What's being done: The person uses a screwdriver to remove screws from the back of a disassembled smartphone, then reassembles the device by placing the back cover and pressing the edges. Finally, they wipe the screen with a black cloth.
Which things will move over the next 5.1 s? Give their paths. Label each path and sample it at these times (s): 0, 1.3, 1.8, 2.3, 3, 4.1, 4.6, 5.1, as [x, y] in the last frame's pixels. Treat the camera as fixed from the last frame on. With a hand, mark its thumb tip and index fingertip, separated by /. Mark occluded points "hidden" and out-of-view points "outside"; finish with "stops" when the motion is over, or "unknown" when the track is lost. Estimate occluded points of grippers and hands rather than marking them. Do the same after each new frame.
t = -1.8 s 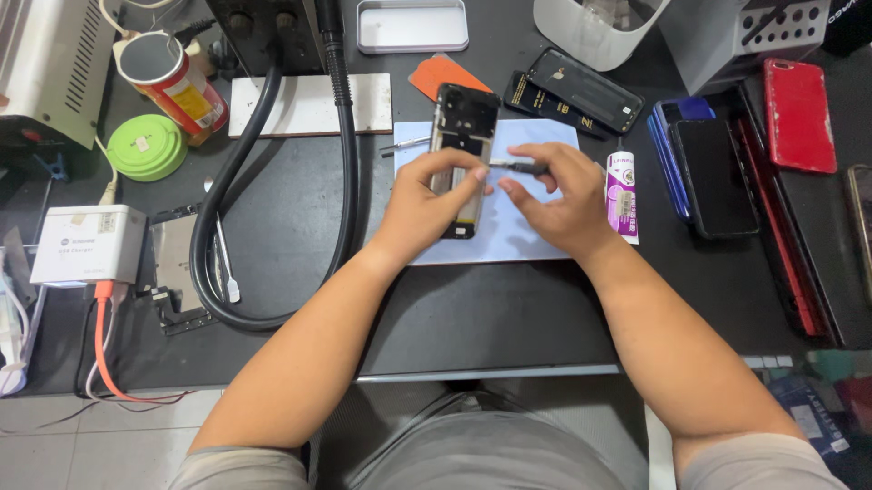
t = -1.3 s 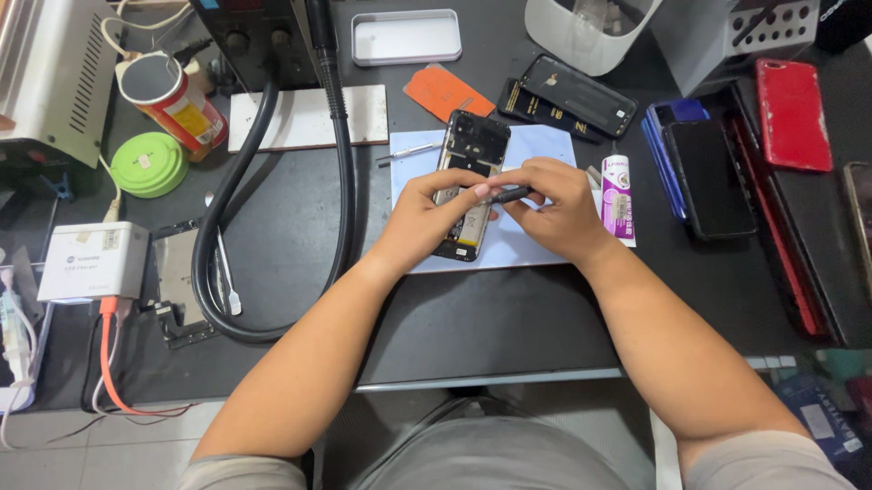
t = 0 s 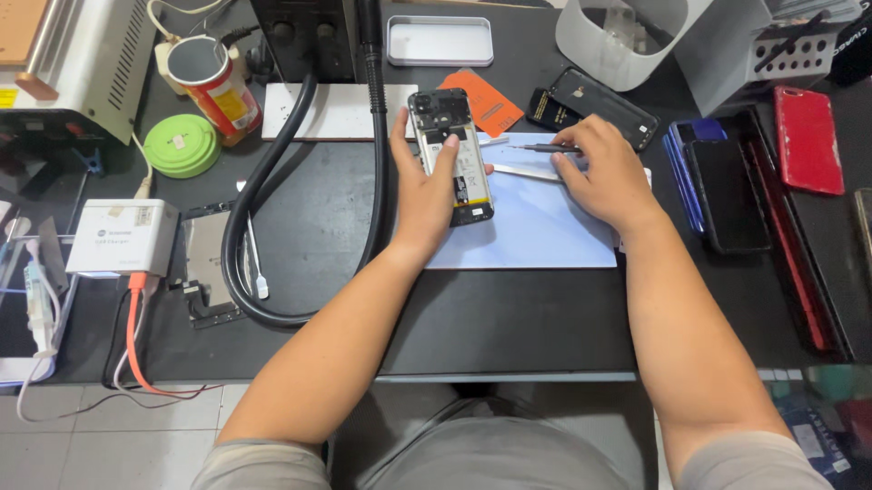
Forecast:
smartphone with removable back: [451, 155] [467, 161] [456, 147] [456, 144] [484, 173] [456, 152] [446, 144] [486, 168]
black phone back cover: [604, 106] [601, 92] [466, 137] [461, 146] [485, 172] [456, 151] [446, 143] [488, 167]
red-capped precision screwdriver: [548, 147] [583, 161] stops
left hand: [451, 141]/[407, 108] [456, 140]/[452, 123] [417, 135]/[446, 108] [424, 132]/[447, 104] [458, 144]/[478, 132] [418, 136]/[447, 123] [404, 133]/[436, 116] [448, 143]/[480, 131]
right hand: [555, 160]/[558, 144] [634, 117]/[640, 114] [514, 166]/[508, 163] [501, 182]/[503, 179] [513, 170]/[527, 145] [491, 212]/[513, 226] [494, 198]/[516, 232] [514, 182]/[521, 216]

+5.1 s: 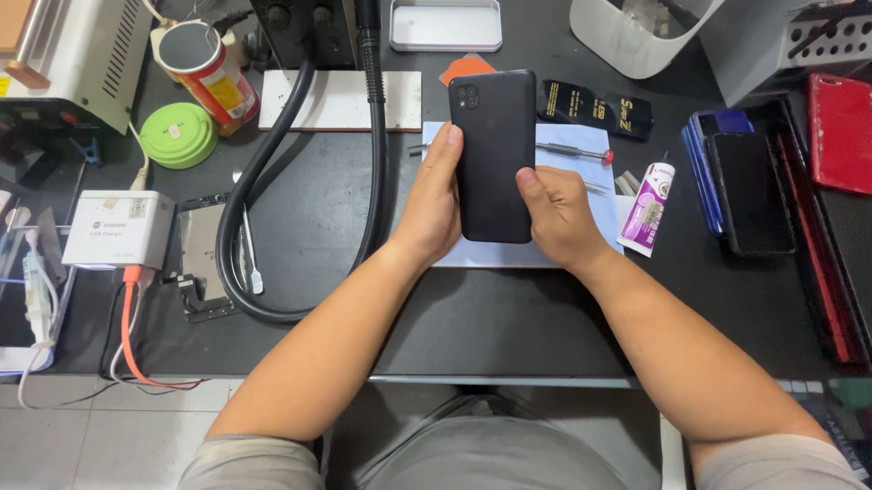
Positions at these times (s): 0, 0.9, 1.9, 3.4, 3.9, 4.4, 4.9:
smartphone with removable back: [495, 157] [566, 122] [563, 130] [526, 194] [528, 139] [555, 147] [503, 116]
black phone back cover: [495, 157] [566, 122] hidden hidden hidden hidden hidden
left hand: [453, 130]/[488, 117] [499, 161]/[529, 165] [514, 186]/[542, 142] [511, 185]/[521, 167] [511, 168]/[506, 137] [523, 183]/[530, 149] [493, 158]/[479, 150]
right hand: [524, 172]/[531, 208] [612, 119]/[597, 122] [609, 130]/[560, 113] [532, 178]/[540, 160] [559, 149]/[602, 84] [551, 155]/[630, 77] [485, 208]/[550, 97]

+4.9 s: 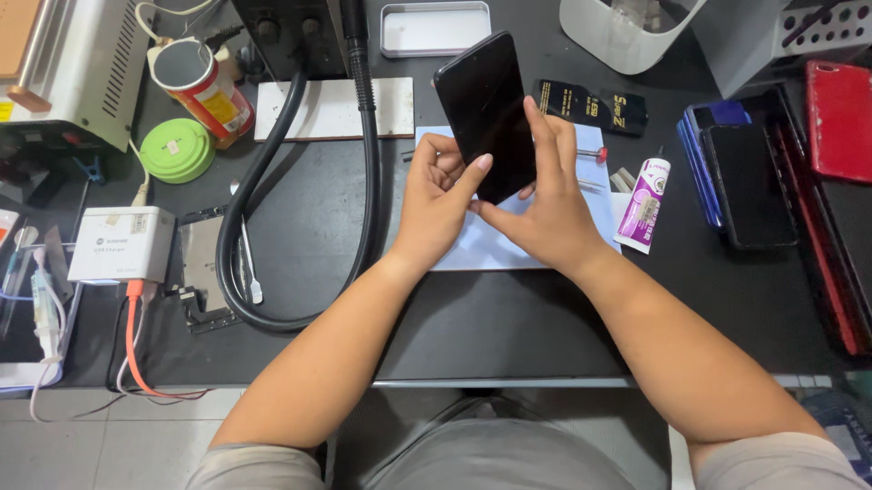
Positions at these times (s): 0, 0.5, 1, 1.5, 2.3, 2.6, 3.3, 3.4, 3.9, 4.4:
smartphone with removable back: [489, 118] [504, 112] [560, 88] [582, 80] [563, 82] [572, 66] [569, 46] [573, 44] [556, 53] [541, 42]
black sheet with gold lettering: [590, 108] [590, 108] [590, 108] [590, 108] [590, 108] [590, 108] [590, 108] [536, 101] [535, 97] [513, 99]
left hand: [482, 160]/[468, 153] [496, 170]/[487, 144] [477, 157]/[475, 131] [487, 164]/[481, 133] [497, 167]/[490, 135] [513, 190]/[508, 150] [515, 199]/[512, 161] stops
right hand: [476, 210]/[533, 98] [493, 185]/[536, 97] [562, 135]/[582, 91] [584, 120]/[609, 78] [579, 123]/[586, 80] [589, 112]/[594, 57] [579, 82]/[609, 46] [576, 76]/[601, 46] [555, 92]/[587, 59] [554, 77]/[585, 48]

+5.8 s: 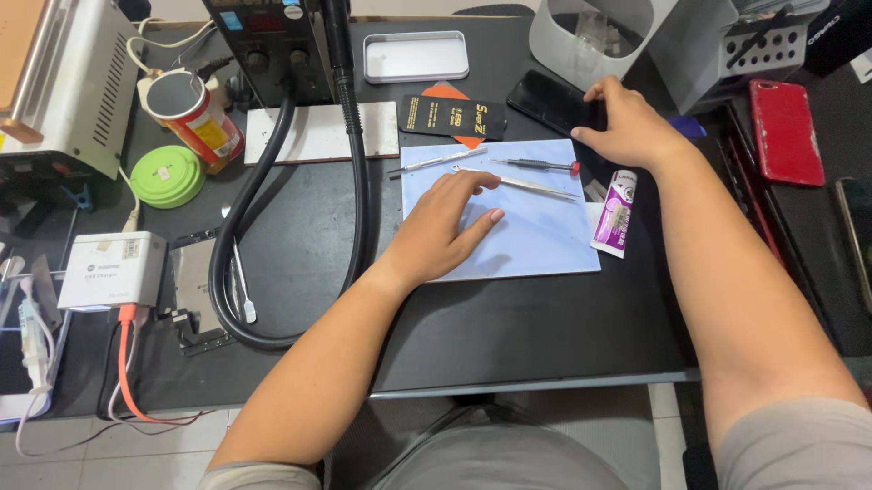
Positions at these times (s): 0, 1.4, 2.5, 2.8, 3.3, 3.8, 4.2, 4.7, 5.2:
black sheet with gold lettering: [455, 117] [455, 117] [455, 117] [455, 117] [454, 120] [467, 59] [576, 167] [569, 188] [568, 197]
black smartphone: hidden [560, 143] [406, 185] [408, 182] [428, 185] stops
left hand: [499, 217]/[495, 186] [513, 253]/[499, 173] [373, 141]/[431, 148] [381, 137]/[434, 148] [410, 146]/[438, 158] [420, 150]/[433, 158] [448, 164]/[433, 154] [443, 166]/[424, 156] [439, 164]/[424, 157]
right hand: [578, 136]/[598, 90] [540, 159]/[617, 71] [540, 158]/[555, 152] [509, 152]/[523, 133] [485, 138]/[490, 85] [488, 92]/[496, 73] [509, 188]/[514, 185] [495, 209]/[501, 202] [492, 218]/[501, 202]

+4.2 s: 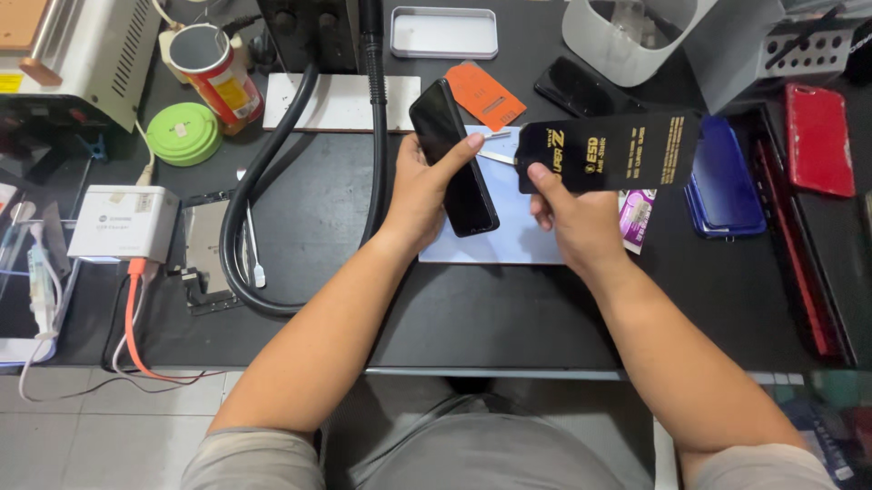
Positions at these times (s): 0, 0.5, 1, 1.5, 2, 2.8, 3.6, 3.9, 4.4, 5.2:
black sheet with gold lettering: [608, 152] [599, 173] [596, 182] [596, 190] [570, 216] [539, 260] [537, 255] [555, 237] [507, 259] [523, 249]
black smartphone: [454, 158] [450, 157] [448, 159] [446, 158] [446, 159] [445, 163] [455, 175] [455, 174] [450, 171] [460, 185]
left hand: [473, 139]/[457, 128] [468, 140]/[447, 130] [464, 138]/[447, 130] [466, 138]/[441, 127] [454, 136]/[430, 130] [448, 141]/[430, 130] [462, 155]/[440, 143] [463, 157]/[439, 147] [463, 161]/[439, 149] [476, 173]/[448, 157]
right hand: [533, 169]/[538, 167] [516, 190]/[524, 184] [513, 199]/[523, 184] [512, 199]/[525, 177] [508, 197]/[524, 194] [506, 203]/[519, 199] [510, 204]/[522, 199] [514, 196]/[524, 195] [514, 209]/[518, 201] [501, 205]/[522, 197]

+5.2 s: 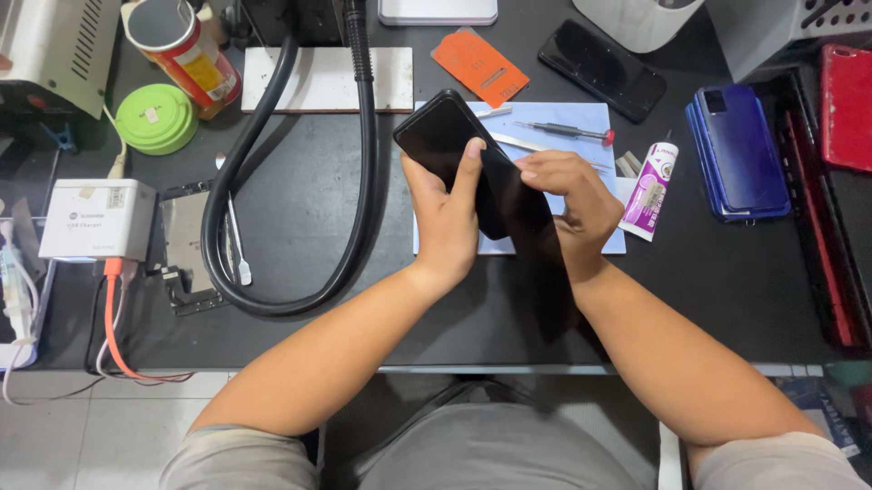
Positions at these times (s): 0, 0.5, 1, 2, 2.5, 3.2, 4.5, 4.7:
black sheet with gold lettering: [529, 242] [527, 241] [633, 197] [680, 198] [608, 225] [599, 184] [722, 150] [717, 183]
black smartphone: [456, 161] [475, 164] [508, 183] [513, 167] [526, 189] [502, 208] [508, 193] [510, 194]
left hand: [475, 147]/[443, 127] [490, 165]/[460, 136] [548, 194]/[498, 155] [524, 198]/[500, 114] [532, 225]/[519, 140] [507, 249]/[475, 192] [521, 210]/[531, 144] [526, 218]/[529, 142]
right hand: [503, 186]/[528, 177] [522, 183]/[535, 169] [557, 142]/[581, 148] [578, 154]/[611, 140] [558, 154]/[575, 156] [527, 170]/[539, 164] [590, 167]/[609, 144] [577, 176]/[596, 157]

